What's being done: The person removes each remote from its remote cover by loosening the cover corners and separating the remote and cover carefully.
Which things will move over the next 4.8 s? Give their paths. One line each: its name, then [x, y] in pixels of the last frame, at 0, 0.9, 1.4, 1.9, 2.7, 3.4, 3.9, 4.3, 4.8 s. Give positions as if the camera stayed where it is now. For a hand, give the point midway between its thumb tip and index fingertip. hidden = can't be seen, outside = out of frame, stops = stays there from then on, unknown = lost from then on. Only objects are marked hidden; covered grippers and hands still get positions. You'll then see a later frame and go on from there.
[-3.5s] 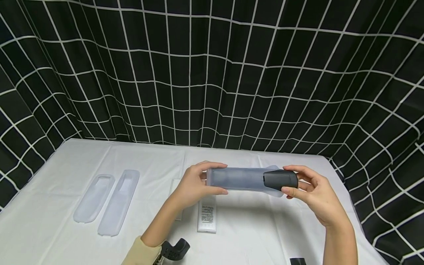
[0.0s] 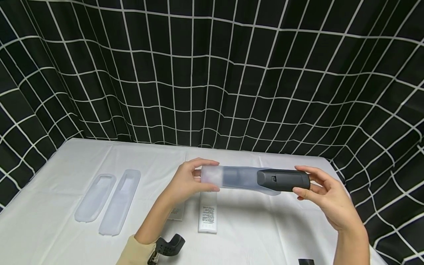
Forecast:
black remote control: [266, 179] [264, 174] [263, 173] [264, 174] [266, 173] [272, 173] [275, 172] [278, 172] [280, 172]
right hand: [294, 175] [295, 163] [294, 160] [295, 159] [299, 159] [303, 159] [306, 159] [309, 160] [311, 159]

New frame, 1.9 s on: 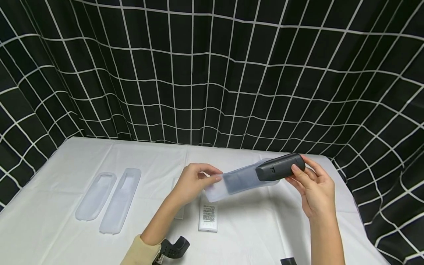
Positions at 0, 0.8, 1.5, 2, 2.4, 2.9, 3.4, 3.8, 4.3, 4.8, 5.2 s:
black remote control: [264, 173] [267, 172] [273, 172] [276, 171] [279, 171] [281, 171] [282, 170] [284, 170] [279, 171] stops
large translucent silicone remote cover: [240, 180] [241, 179] [241, 180] [240, 179] [239, 180] [238, 180] [236, 180] [238, 179] [235, 182] [233, 184] [231, 183]
right hand: [296, 158] [300, 158] [304, 158] [308, 158] [310, 158] [312, 158] [314, 157] [315, 157] [310, 158] stops

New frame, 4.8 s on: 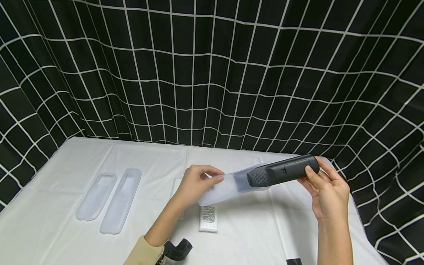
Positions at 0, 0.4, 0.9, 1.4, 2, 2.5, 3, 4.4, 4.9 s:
black remote control: [277, 172] [278, 171] [281, 171] [284, 171] [285, 171] [285, 171] [287, 171] [292, 172] [288, 175]
large translucent silicone remote cover: [234, 184] [232, 183] [230, 183] [228, 182] [228, 182] [227, 182] [225, 182] [222, 179] [219, 177]
left hand: [231, 173] [230, 171] [228, 171] [227, 170] [227, 170] [226, 170] [225, 168] [222, 167] [220, 166]
right hand: [308, 159] [310, 158] [313, 158] [315, 158] [317, 158] [317, 158] [319, 159] [325, 160] [321, 160]

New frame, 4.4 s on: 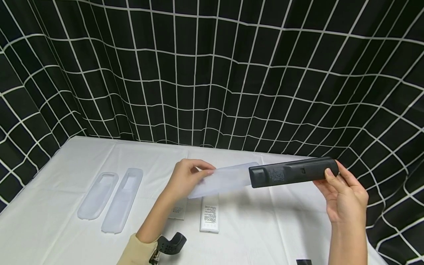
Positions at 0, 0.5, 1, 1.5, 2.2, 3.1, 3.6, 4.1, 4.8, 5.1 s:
black remote control: [293, 172] [289, 176] [283, 180] [277, 182] [263, 189] [251, 199] [245, 203] [244, 208] stops
large translucent silicone remote cover: [223, 180] [220, 178] [218, 176] [216, 174] [203, 177] [192, 175] [183, 175] [173, 177] [162, 183] [160, 187]
left hand: [223, 167] [221, 166] [219, 164] [217, 163] [205, 166] [194, 166] [185, 168] [177, 169] [166, 174] [165, 178]
right hand: [326, 161] [322, 161] [315, 162] [308, 162] [293, 165] [272, 167] [261, 169] [254, 171] [251, 171] [250, 172]

